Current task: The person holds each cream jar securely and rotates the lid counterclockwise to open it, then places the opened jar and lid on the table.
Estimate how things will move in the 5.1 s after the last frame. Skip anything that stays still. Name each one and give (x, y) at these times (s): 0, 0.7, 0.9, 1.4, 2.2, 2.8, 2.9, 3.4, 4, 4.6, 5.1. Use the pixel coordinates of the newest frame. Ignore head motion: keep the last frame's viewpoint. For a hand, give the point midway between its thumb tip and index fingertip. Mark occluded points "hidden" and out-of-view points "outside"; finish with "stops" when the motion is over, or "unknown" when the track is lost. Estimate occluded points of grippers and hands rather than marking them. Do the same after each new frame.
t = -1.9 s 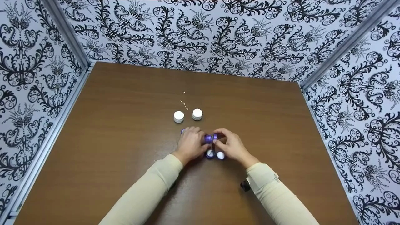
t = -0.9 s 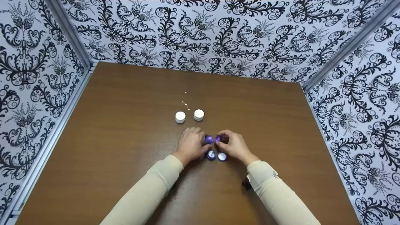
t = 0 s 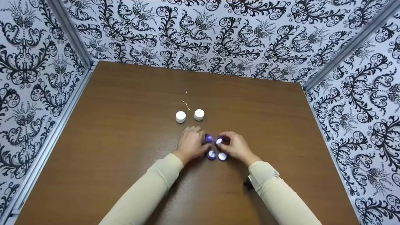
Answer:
left hand: (209, 142) (209, 142) (210, 141) (210, 142) (210, 142) (208, 142) (208, 142) (208, 142) (206, 142) (200, 128) (198, 121)

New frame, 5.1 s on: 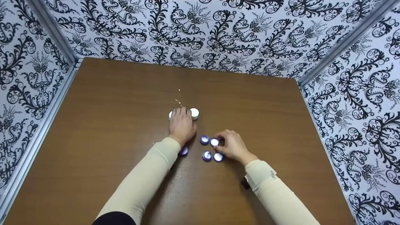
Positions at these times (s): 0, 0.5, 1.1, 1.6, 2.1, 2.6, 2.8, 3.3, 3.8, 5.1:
white cream jar: (194, 116) (194, 116) (194, 116) (194, 116) (196, 116) (199, 120) (198, 122) (197, 126) (198, 128) (201, 132)
white jar lid: (194, 112) (194, 112) (194, 112) (195, 112) (196, 113) (201, 118) (200, 121) (199, 124) (201, 127) (205, 130)
left hand: (192, 121) (193, 117) (193, 118) (193, 118) (195, 118) (198, 122) (197, 124) (197, 127) (198, 130) (201, 134)
right hand: (216, 145) (216, 145) (216, 144) (216, 145) (217, 144) (216, 144) (216, 145) (216, 144) (217, 140) (206, 133)

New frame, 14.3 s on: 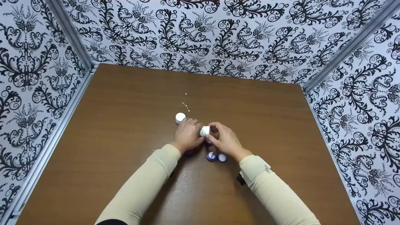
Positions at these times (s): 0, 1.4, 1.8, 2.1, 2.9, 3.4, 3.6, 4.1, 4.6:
white jar lid: (208, 130) (207, 131) (207, 131) (208, 130) (210, 130) (211, 130) (213, 130) (216, 129) (218, 130)
right hand: (209, 133) (209, 134) (208, 134) (209, 133) (210, 133) (212, 133) (213, 132) (216, 132) (218, 133)

